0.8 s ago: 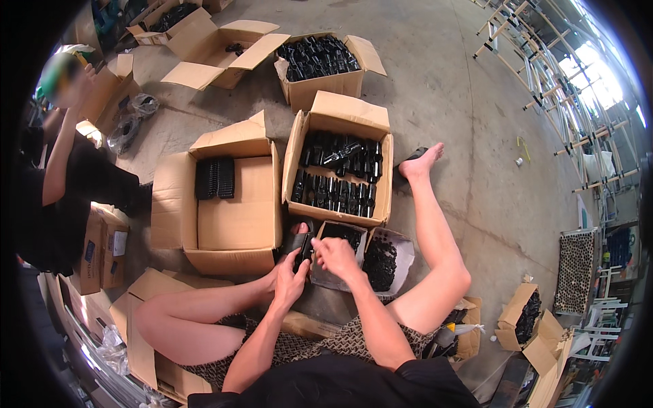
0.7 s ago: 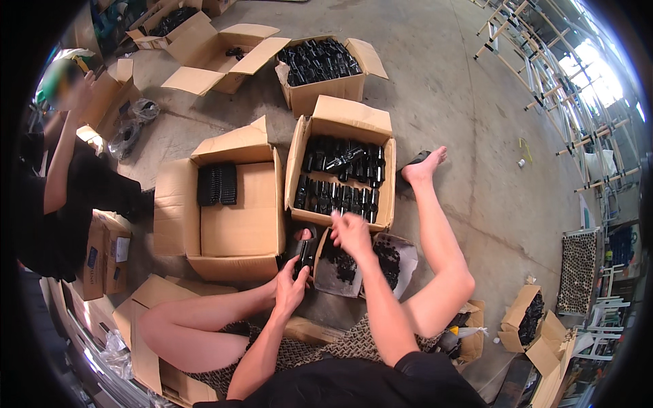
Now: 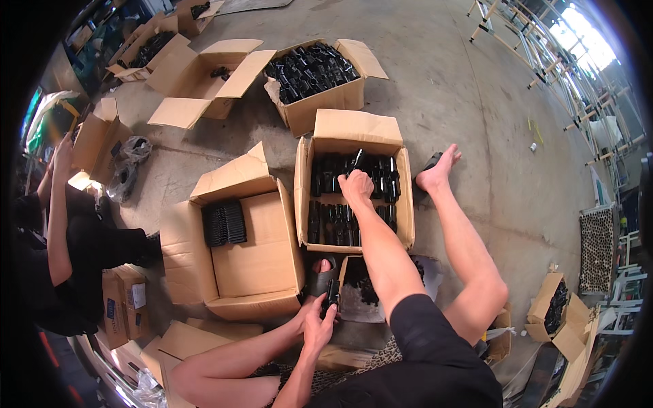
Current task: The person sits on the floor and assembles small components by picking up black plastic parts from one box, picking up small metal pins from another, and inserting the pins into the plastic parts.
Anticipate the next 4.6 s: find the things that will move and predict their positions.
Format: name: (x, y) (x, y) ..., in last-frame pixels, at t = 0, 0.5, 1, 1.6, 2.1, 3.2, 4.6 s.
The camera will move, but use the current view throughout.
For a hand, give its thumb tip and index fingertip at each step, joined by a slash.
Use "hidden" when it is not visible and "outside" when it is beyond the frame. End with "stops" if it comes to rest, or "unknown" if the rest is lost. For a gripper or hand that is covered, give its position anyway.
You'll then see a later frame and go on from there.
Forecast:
glossy black plastic part: (331, 298) (318, 246) (326, 182) hidden hidden hidden hidden
glossy black plastic part: hidden hidden hidden hidden (235, 244) (320, 301) (326, 323)
left hand: (334, 306)/(326, 294) (322, 258)/(317, 247) (327, 191)/(320, 176) (223, 251)/(220, 236) (225, 246)/(225, 237) (327, 305)/(317, 306) (335, 318)/(337, 318)
right hand: (340, 177)/(350, 180) (349, 181)/(365, 188) (396, 190)/(397, 196) (364, 253)/(367, 254) (374, 273)/(377, 271) (326, 295)/(322, 296) (343, 305)/(338, 302)

